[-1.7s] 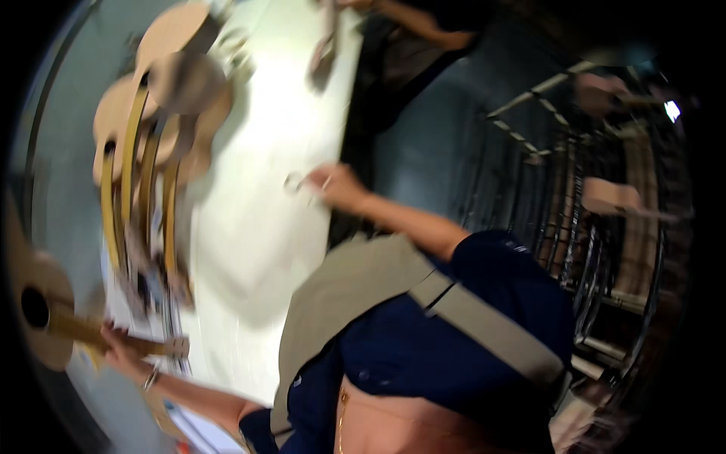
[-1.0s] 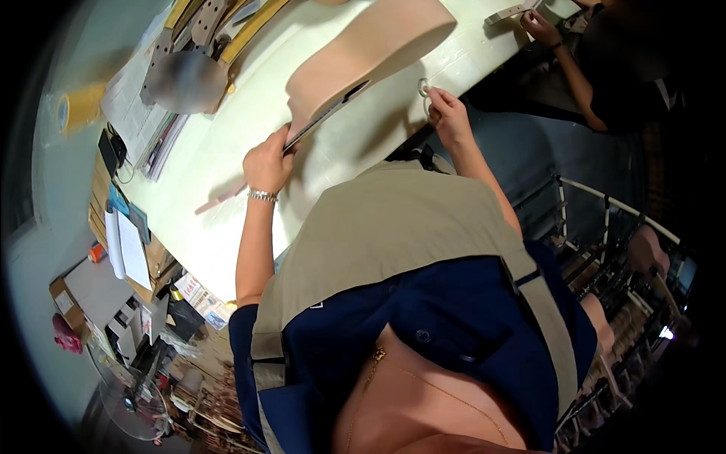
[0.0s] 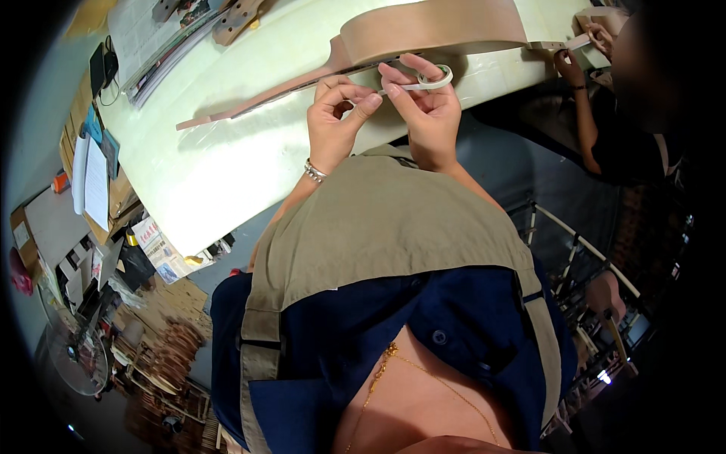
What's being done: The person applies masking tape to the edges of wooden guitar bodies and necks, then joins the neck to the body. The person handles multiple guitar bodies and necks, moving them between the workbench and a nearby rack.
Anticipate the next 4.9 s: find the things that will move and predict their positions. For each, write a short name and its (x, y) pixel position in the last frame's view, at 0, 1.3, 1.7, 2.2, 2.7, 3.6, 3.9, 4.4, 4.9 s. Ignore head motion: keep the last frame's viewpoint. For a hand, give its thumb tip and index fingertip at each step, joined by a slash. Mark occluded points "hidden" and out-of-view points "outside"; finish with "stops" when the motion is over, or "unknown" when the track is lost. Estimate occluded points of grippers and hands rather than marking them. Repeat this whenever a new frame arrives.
light wooden guitar with tan sides: (391, 36) (381, 44) (391, 40) (390, 40) (397, 40) outside outside outside outside
small roll of white masking tape: (434, 77) (546, 65) (536, 63) (531, 62) (521, 61) (646, 77) (635, 55) (641, 55) hidden
left hand: (376, 100)/(371, 95) (231, 121)/(226, 121) (240, 128)/(241, 110) (306, 99)/(327, 76) (342, 81)/(351, 81) unknown
right hand: (392, 88)/(403, 58) (529, 61)/(551, 52) (518, 58)/(540, 50) (514, 56)/(537, 47) (502, 55)/(526, 47) unknown

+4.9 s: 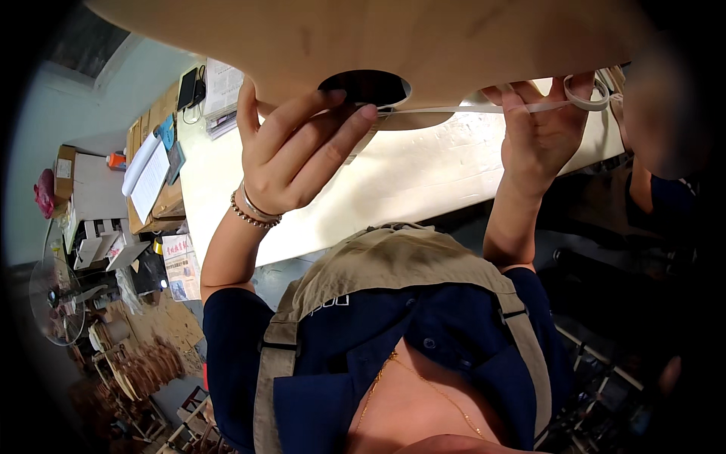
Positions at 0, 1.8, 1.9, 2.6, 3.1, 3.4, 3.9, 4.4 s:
light wooden guitar with tan sides: (365, 57) (298, 173) (301, 172) (306, 166) (305, 165) (301, 169) (303, 170) (313, 167)
small roll of white masking tape: (586, 91) (374, 157) (378, 153) (396, 170) (395, 166) (486, 154) (481, 152) (478, 152)
left hand: (336, 121)/(368, 116) (314, 195)/(305, 192) (315, 195)/(308, 192) (318, 190)/(311, 188) (308, 196)/(306, 193) (307, 200)/(303, 195) (322, 204)/(321, 185) (357, 201)/(362, 170)
right hand: (512, 96)/(571, 42) (373, 180)/(364, 144) (373, 181)/(366, 143) (381, 171)/(382, 149) (379, 168)/(383, 146) (471, 151)/(487, 138) (466, 151)/(482, 135) (463, 152)/(479, 135)

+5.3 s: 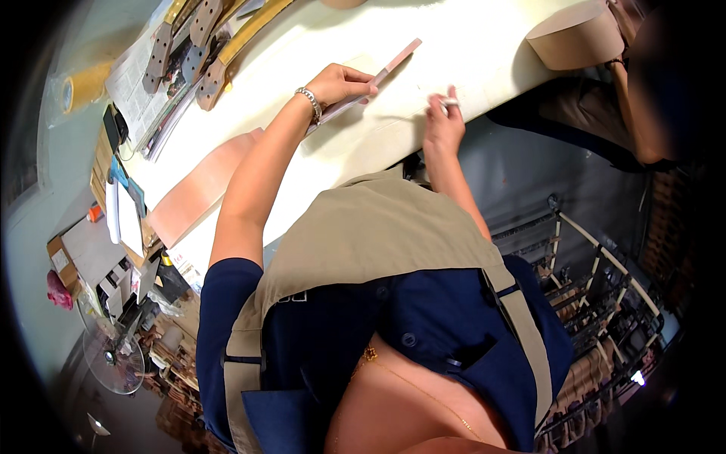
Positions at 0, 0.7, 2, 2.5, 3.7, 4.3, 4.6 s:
light wooden guitar with tan sides: (233, 162) (224, 186) (234, 168) (444, 209) (535, 370) (542, 368) (542, 377)
small roll of white masking tape: (449, 102) (452, 79) stops
left hand: (376, 92)/(375, 85) (326, 142)/(321, 123) (186, 199)/(170, 193) (316, 220)/(318, 182) (484, 265)/(498, 245) outside outside
right hand: (433, 97)/(447, 88) (369, 139)/(359, 111) (317, 147)/(307, 152) (547, 275)/(561, 261) (548, 404)/(542, 411) (546, 406)/(540, 407) (529, 300)/(533, 300)

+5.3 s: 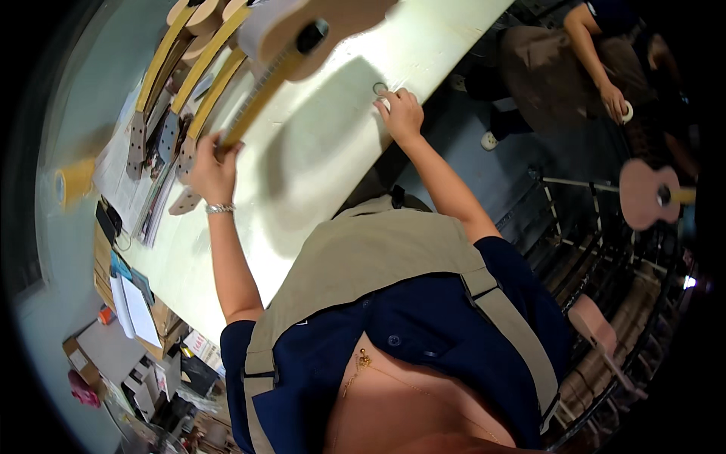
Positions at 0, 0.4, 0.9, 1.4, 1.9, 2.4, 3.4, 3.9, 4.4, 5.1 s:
small roll of white masking tape: (380, 90) (381, 127) (311, 133) (321, 125) (442, 36) (447, 39) (436, 42) (429, 43) (417, 62) (386, 11)
wooden guitar with gray-purple sides: (306, 34) (319, 94) (308, 97) (301, 98) (319, 94) (320, 95) (324, 94) (324, 92) (356, 67) (145, 103)
left hand: (238, 143)/(219, 135) (265, 179)/(257, 173) (264, 169)/(255, 168) (302, 168)/(300, 167) (238, 210)/(243, 210) (237, 210)/(239, 213) (275, 180)/(281, 156) (296, 148)/(300, 138) (358, 102)/(357, 60) (141, 184)/(54, 234)
right hand: (377, 105)/(382, 97) (400, 118)/(392, 124) (304, 160)/(299, 127) (306, 153)/(311, 115) (427, 41)/(445, 19) (433, 46)/(450, 23) (421, 50)/(438, 25) (415, 51)/(433, 27) (396, 70)/(421, 49) (324, 84)/outside

